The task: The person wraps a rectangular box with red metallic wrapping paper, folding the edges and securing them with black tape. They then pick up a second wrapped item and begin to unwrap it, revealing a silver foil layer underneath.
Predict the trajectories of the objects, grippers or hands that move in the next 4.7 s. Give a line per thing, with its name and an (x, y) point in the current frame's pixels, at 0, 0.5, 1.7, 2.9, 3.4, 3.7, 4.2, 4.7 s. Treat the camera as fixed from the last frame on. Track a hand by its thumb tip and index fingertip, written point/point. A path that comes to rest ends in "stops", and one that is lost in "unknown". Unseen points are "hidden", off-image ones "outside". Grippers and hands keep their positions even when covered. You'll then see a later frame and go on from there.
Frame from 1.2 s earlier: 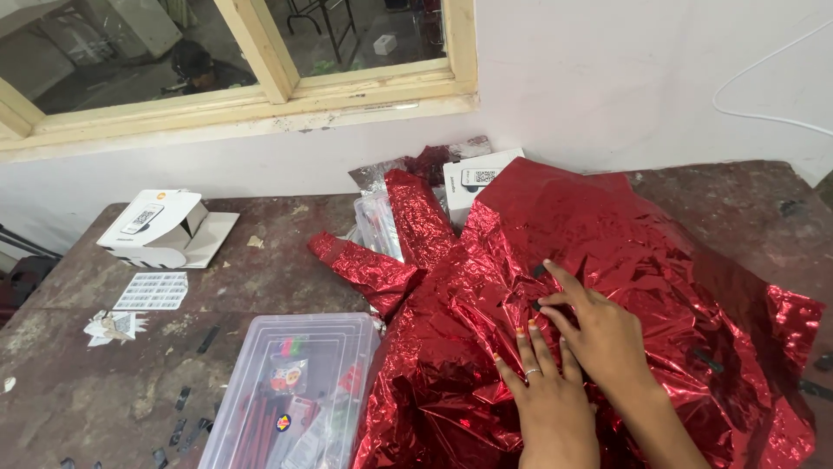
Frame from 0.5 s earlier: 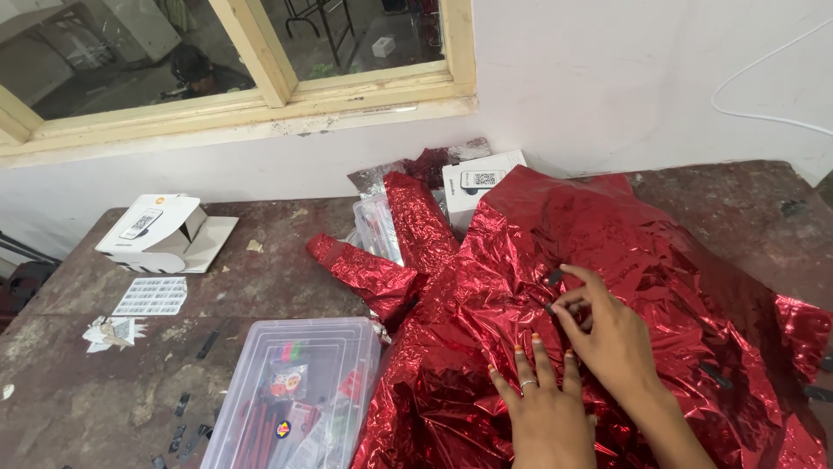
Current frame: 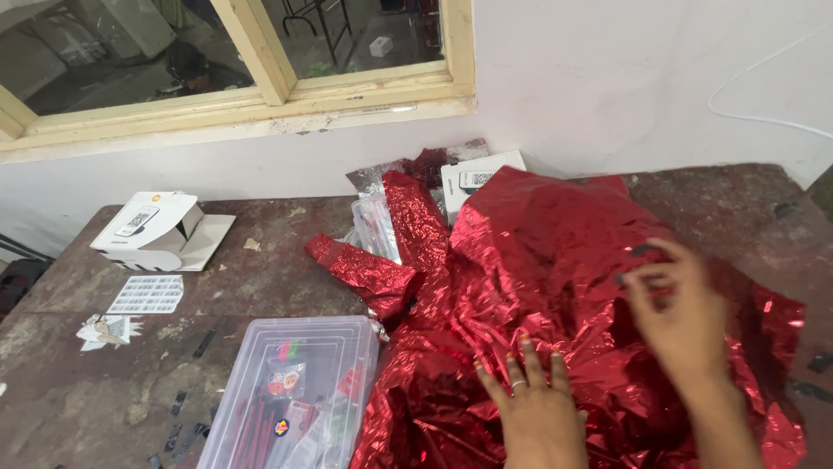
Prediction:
red and silver foil wrapping sheet: (579, 326) (560, 327) (556, 327) (489, 332) stops
wide piece of black tape: (639, 250) hidden hidden (568, 261) (536, 284) (533, 286) (534, 296) (607, 274)
narrow strip of black tape: (621, 280) hidden hidden (565, 330) (560, 330) (556, 330) hidden hidden
left hand: (579, 418)/(547, 353) (506, 376)/(469, 318) (393, 341)/(379, 339) (588, 410)/(532, 318) (583, 413)/(530, 320) (581, 412)/(529, 321) (580, 412)/(530, 321) (572, 407)/(529, 320)

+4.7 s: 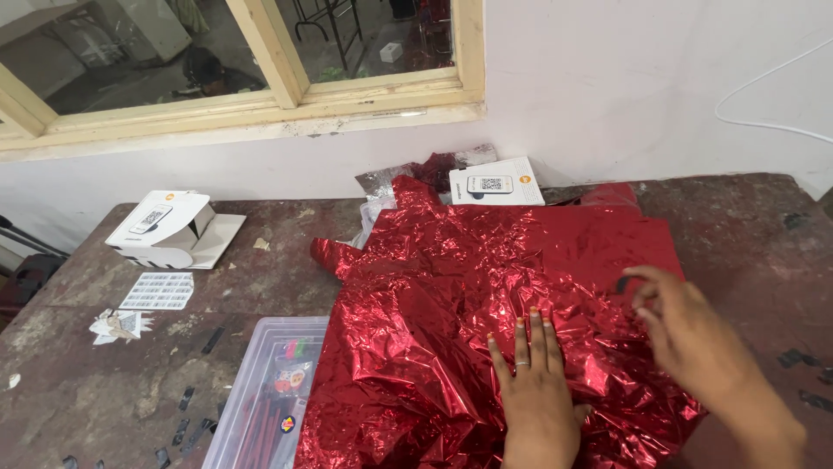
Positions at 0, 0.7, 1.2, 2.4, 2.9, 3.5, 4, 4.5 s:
red and silver foil wrapping sheet: (501, 336) (384, 332) (273, 232) (346, 311) stops
wide piece of black tape: (623, 283) (719, 259) (722, 274) (742, 324) (756, 315) (773, 312) (760, 311) (701, 349)
narrow strip of black tape: hidden (673, 321) (665, 325) (680, 378) (688, 371) (698, 367) (694, 374) (650, 410)
left hand: (586, 416)/(543, 327) (346, 393)/(314, 355) (429, 357)/(406, 319) (435, 366)/(424, 345) (465, 381)/(442, 326) (453, 365)/(447, 360) (185, 453)/(177, 401) (554, 418)/(555, 390)
right hand: (634, 314)/(633, 269) (701, 311)/(736, 248) (704, 326)/(742, 260) (728, 375)/(754, 313) (728, 375)/(746, 337) (729, 358)/(728, 387) (720, 367)/(719, 387) (754, 407)/(721, 330)

